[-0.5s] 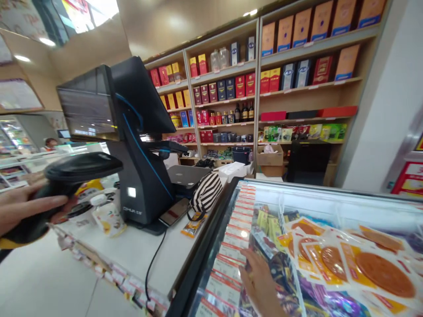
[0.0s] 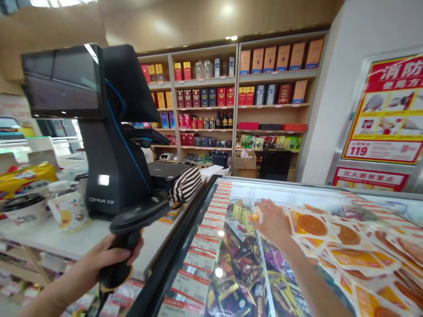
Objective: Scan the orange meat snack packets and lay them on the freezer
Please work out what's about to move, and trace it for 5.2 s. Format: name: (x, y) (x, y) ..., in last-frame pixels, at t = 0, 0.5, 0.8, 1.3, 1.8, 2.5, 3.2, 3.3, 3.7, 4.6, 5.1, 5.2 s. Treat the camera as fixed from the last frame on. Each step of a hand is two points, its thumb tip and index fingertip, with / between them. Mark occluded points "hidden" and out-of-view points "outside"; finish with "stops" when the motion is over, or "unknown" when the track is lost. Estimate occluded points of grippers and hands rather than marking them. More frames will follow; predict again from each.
black and yellow barcode scanner: (127, 238) (153, 276) (140, 258) (185, 257) (193, 241) (182, 226) (158, 270) (161, 263) (170, 266) (153, 247) (115, 261) (115, 262)
orange meat snack packet: (256, 216) (268, 234) (276, 246) (276, 246) (262, 224) (250, 210) (230, 256) (219, 273) (235, 252) (235, 231) (195, 233) (196, 237)
left hand: (129, 250)/(139, 245) (173, 254)/(171, 257) (162, 239)/(160, 250) (192, 236)/(196, 255) (197, 227)/(201, 239) (186, 213)/(194, 220) (165, 257)/(173, 263) (173, 249)/(177, 256) (181, 251)/(185, 259) (165, 231)/(168, 239) (131, 245)/(137, 247) (129, 247)/(136, 247)
right hand: (254, 220)/(255, 206) (307, 243)/(304, 222) (260, 234)/(257, 218) (282, 236)/(275, 226) (268, 224)/(269, 218) (261, 205)/(255, 203) (250, 225)/(248, 221) (244, 231)/(242, 228) (251, 214)/(247, 216) (250, 210)/(247, 211) (208, 226)/(201, 224) (210, 229)/(204, 224)

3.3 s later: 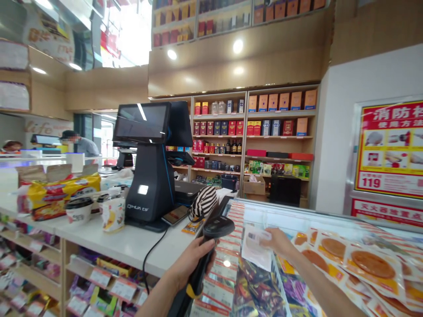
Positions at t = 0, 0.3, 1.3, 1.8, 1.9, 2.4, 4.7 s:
black and yellow barcode scanner: (206, 249) (211, 254) (194, 241) (164, 250) (163, 251) (202, 249) (224, 252)
orange meat snack packet: (257, 247) (266, 235) (261, 232) (230, 229) stops
orange meat snack packet: hidden hidden hidden (291, 257) (291, 257) (290, 258) (274, 227)
left hand: (216, 238)/(216, 247) (220, 242)/(221, 252) (204, 227)/(204, 236) (177, 238)/(177, 244) (175, 239)/(175, 244) (210, 235)/(210, 246) (233, 244)/(233, 253)
right hand: (264, 244)/(262, 241) (270, 227)/(266, 230) (268, 226)/(265, 228) (229, 238)/(222, 236) (231, 241)/(224, 237) (303, 275)/(287, 252) (283, 226)/(280, 224)

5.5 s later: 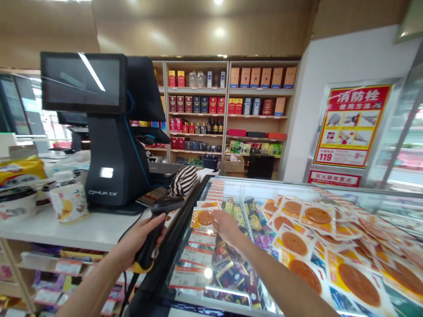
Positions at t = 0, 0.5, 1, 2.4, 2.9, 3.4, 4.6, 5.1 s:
black and yellow barcode scanner: (155, 229) (198, 233) (202, 236) (194, 236) (191, 234) (172, 219) (207, 227) (218, 221)
orange meat snack packet: hidden (291, 242) (272, 235) (250, 197) (246, 196) (230, 197) hidden (209, 208)
orange meat snack packet: hidden hidden hidden hidden (277, 222) (277, 222) (272, 222) (265, 220)
left hand: (167, 216)/(166, 226) (208, 220)/(206, 233) (213, 225)/(211, 237) (205, 222)/(204, 236) (205, 221)/(202, 234) (182, 203)/(181, 214) (215, 216)/(213, 227) (226, 208)/(225, 218)
right hand: (216, 221)/(213, 219) (291, 247)/(288, 239) (271, 242)/(269, 226) (262, 201)/(256, 198) (257, 200)/(253, 197) (240, 199)/(238, 200) (282, 234)/(268, 218) (274, 223)/(266, 216)

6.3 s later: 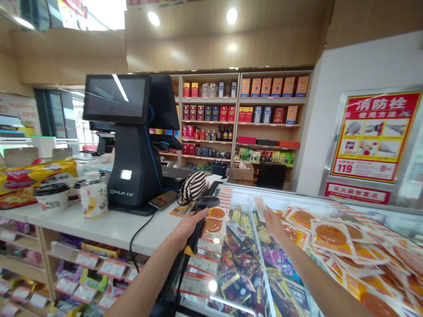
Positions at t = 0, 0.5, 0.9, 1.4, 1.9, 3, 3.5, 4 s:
black and yellow barcode scanner: (198, 222) (167, 230) (194, 232) (220, 232) (214, 233) (174, 231) (201, 232) (217, 233)
orange meat snack packet: (260, 209) (234, 220) (213, 229) stops
orange meat snack packet: (292, 234) (292, 234) (292, 234) (283, 231) (267, 215) (216, 210) (226, 208) (226, 208)
left hand: (209, 209)/(207, 219) (178, 214)/(178, 223) (205, 217)/(203, 230) (229, 219)/(227, 230) (223, 220)/(222, 231) (184, 216)/(184, 227) (211, 218)/(209, 232) (227, 218)/(226, 230)

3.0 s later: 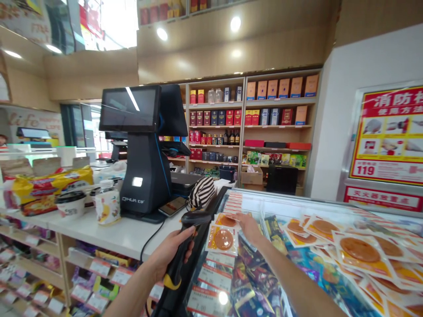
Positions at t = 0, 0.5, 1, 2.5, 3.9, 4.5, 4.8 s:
black and yellow barcode scanner: (185, 242) (214, 245) (231, 246) (182, 248) (222, 247) (217, 255) (218, 252)
orange meat snack packet: (228, 219) (239, 218) (239, 218) (239, 218) hidden hidden hidden
orange meat snack packet: (360, 251) (360, 251) hidden (246, 228) hidden hidden hidden
orange meat snack packet: hidden hidden hidden (326, 232) (327, 231) (280, 222) (275, 220)
left hand: (195, 226)/(195, 238) (224, 229)/(222, 244) (241, 230)/(240, 243) (194, 231)/(193, 246) (233, 233)/(229, 248) (227, 241)/(223, 256) (230, 241)/(227, 255)
right hand: (240, 222)/(231, 217) (292, 231)/(288, 215) unknown

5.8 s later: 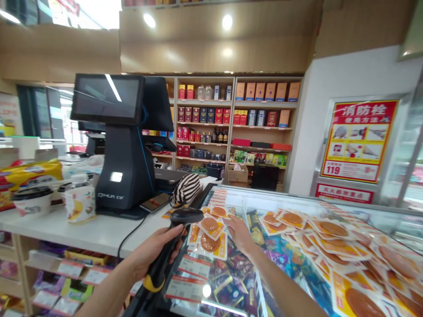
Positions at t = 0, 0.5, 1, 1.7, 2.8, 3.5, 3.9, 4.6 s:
black and yellow barcode scanner: (171, 244) (200, 236) (197, 240) (186, 239) (170, 239) (197, 238) (202, 242) (177, 239)
orange meat snack packet: (292, 219) (294, 219) (267, 205) (242, 205) (213, 212) hidden hidden hidden
orange meat snack packet: (272, 219) (272, 219) (272, 219) (272, 219) (272, 219) (273, 225) (256, 213) (240, 214)
left hand: (185, 225)/(182, 241) (209, 222)/(206, 236) (208, 225)/(205, 239) (198, 227)/(196, 239) (181, 225)/(178, 238) (208, 224)/(204, 239) (213, 229)/(210, 240) (191, 223)/(187, 238)
right hand: (232, 227)/(225, 222) (293, 231)/(291, 222) (281, 207)/(275, 208) (253, 207)/(248, 206) (233, 223)/(227, 212) (282, 218)/(277, 217) (273, 205)/(268, 206) (248, 210)/(246, 210)

